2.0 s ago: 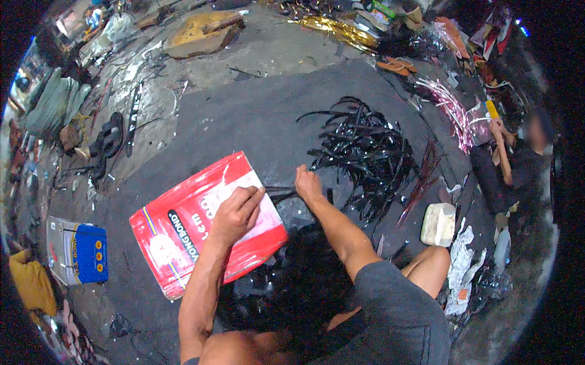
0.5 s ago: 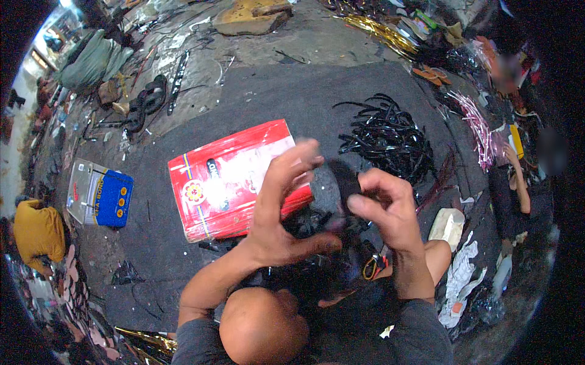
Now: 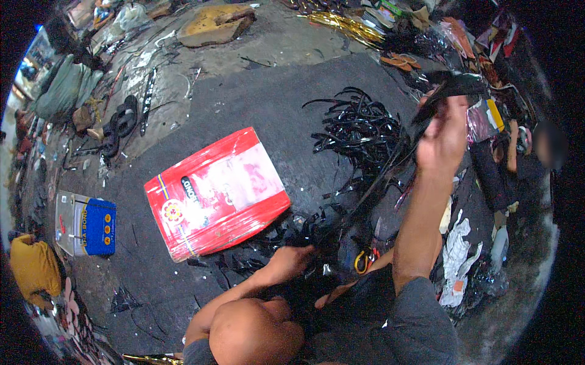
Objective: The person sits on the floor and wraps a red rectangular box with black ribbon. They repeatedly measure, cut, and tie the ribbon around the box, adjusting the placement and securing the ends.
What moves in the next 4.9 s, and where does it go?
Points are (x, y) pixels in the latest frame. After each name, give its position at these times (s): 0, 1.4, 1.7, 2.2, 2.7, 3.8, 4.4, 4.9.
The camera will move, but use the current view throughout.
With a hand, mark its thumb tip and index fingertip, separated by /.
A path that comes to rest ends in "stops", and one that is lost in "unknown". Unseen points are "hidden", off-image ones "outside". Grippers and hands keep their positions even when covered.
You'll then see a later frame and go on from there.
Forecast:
black ribbon strip: (391, 164) (275, 232) (242, 226) (191, 206) (200, 198) (200, 197) (206, 197) (207, 196)
left hand: (305, 262)/(315, 252) (282, 241)/(277, 216) (180, 244)/(182, 240) (130, 225)/(124, 215) (251, 172)/(247, 166) (249, 171)/(248, 168) (255, 168)/(254, 165) (260, 167)/(259, 164)
right hand: (449, 89)/(447, 85) (280, 239)/(285, 236) (286, 223)/(283, 210) (251, 173)/(254, 171) (255, 167)/(257, 161) (261, 166)/(263, 158) (267, 153)/(272, 158) (266, 155)/(273, 159)

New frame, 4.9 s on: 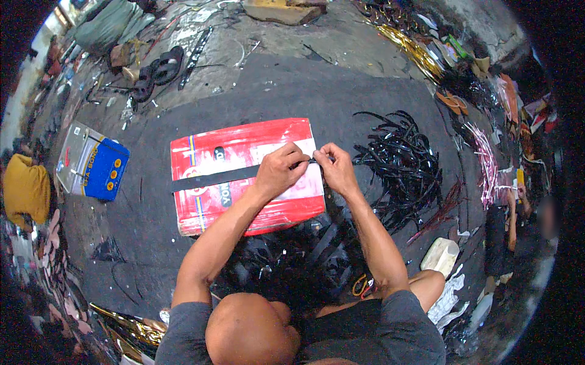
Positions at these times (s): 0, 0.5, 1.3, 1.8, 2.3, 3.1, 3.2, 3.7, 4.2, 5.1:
black ribbon strip: (239, 174) (244, 172) (317, 163) (317, 161) (327, 169) (325, 167) (330, 169) (394, 170) hidden hidden
black ribbon strip: hidden hidden hidden hidden hidden hidden hidden hidden (321, 197) (219, 178)
left hand: (306, 163)/(306, 159) (310, 160)/(311, 158) (312, 161)/(313, 158) (311, 161)/(311, 158) (313, 161)/(313, 159) (304, 170)/(314, 160) (307, 172)/(320, 161) (313, 175)/(323, 159) (322, 218)/(321, 203) (194, 162)/(193, 163)
right hand: (315, 152)/(320, 159) (327, 138)/(324, 150) (351, 161)/(354, 162) (320, 132)/(319, 140) (337, 152)/(335, 159) (340, 153)/(343, 158) (346, 154)/(350, 156) (397, 151)/(408, 154) (329, 213)/(325, 217) (250, 201)/(244, 197)

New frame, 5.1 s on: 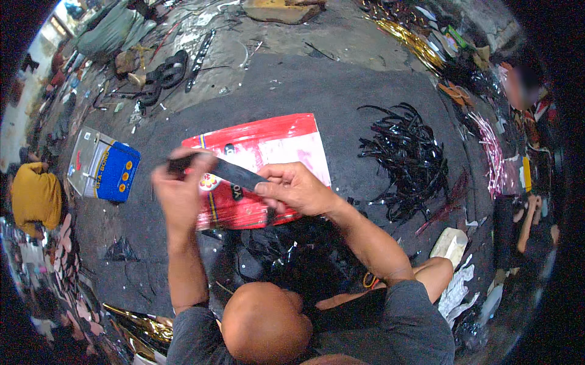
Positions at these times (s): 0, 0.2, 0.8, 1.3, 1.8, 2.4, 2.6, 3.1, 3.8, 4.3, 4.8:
black ribbon strip: (230, 172) (220, 169) (253, 167) (244, 166) (244, 166) (243, 166) (247, 166) (254, 165) (258, 158) (271, 155) (326, 153)
left hand: (206, 157)/(205, 158) (142, 159)/(146, 166) (221, 149)/(207, 127) (305, 155)/(303, 147) (305, 156)/(301, 151) (304, 150)/(301, 149) (308, 149)/(305, 148) (318, 150)/(317, 148) stops
right hand: (260, 191)/(254, 189) (299, 177)/(297, 181) (300, 158)/(303, 147) (315, 152)/(316, 146) (318, 157)/(316, 149) (315, 149)/(317, 141) (318, 143)/(325, 143) (332, 137)/(329, 145) (333, 141)/(336, 144) (339, 134)/(339, 137) (334, 140)/(334, 145)

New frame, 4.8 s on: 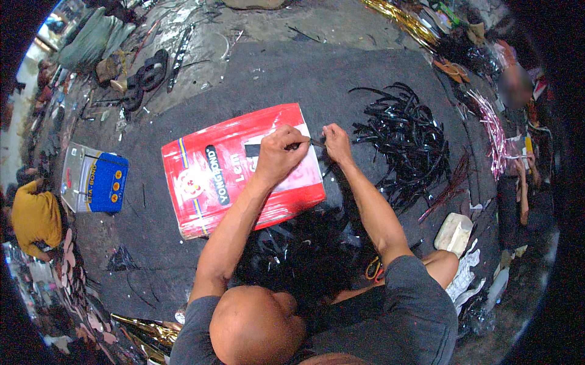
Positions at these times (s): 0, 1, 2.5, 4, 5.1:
black ribbon strip: (317, 143) (333, 156) hidden hidden hidden
black ribbon strip: hidden hidden (328, 228) (424, 200) (244, 179)
left hand: (306, 142)/(305, 140) (302, 155)/(315, 143) (119, 252)/(116, 243) (345, 276)/(337, 236) (205, 160)/(192, 136)
right hand: (325, 127)/(326, 133) (348, 141)/(353, 145) (352, 258)/(347, 250) (449, 207)/(441, 196) (300, 161)/(300, 152)

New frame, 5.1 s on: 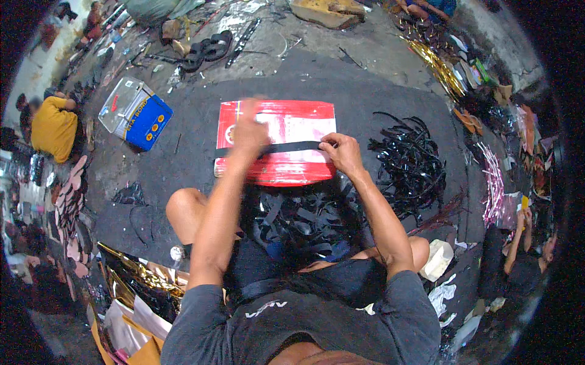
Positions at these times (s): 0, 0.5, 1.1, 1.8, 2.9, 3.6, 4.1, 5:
black ribbon strip: (274, 148) (268, 153) (266, 147) (266, 150) (269, 152) (330, 148) (333, 145) (345, 157)
left hand: (254, 120)/(251, 100) (323, 149)/(323, 142) (323, 147)/(321, 142) (322, 143)/(321, 143) (328, 147)/(329, 146) stops
right hand: (321, 146)/(323, 140) (329, 146)/(331, 141) (331, 149)/(332, 143) (331, 139)/(336, 142) (337, 132)/(338, 139) (363, 152)/(365, 155) (341, 130)/(340, 137) (359, 154)/(363, 156)

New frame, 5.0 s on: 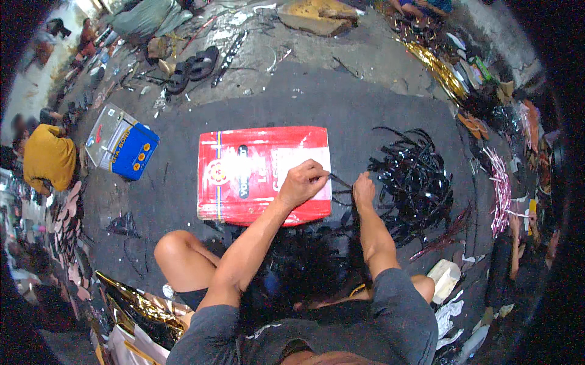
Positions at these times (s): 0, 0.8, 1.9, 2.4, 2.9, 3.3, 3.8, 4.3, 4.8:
black ribbon strip: (344, 182) (402, 177) hidden hidden hidden hidden hidden hidden hidden
black ribbon strip: hidden hidden (378, 244) (427, 273) (322, 254) (168, 272) (286, 230) (236, 173) (251, 175)
left hand: (325, 177)/(325, 175) (313, 184)/(324, 173) (354, 260)/(354, 247) (297, 280)/(297, 268) (285, 239)/(284, 252) (67, 208)/(89, 236) (275, 205)/(267, 219) (142, 145)/(138, 148) (300, 166)/(302, 152)
right hand: (360, 175)/(364, 176) (405, 169)/(402, 176) (388, 239)/(394, 240) (492, 237)/(484, 232) (319, 276)/(330, 266) (330, 272)/(342, 254) (285, 260)/(293, 224) (326, 188)/(325, 191) (308, 173)/(314, 158)

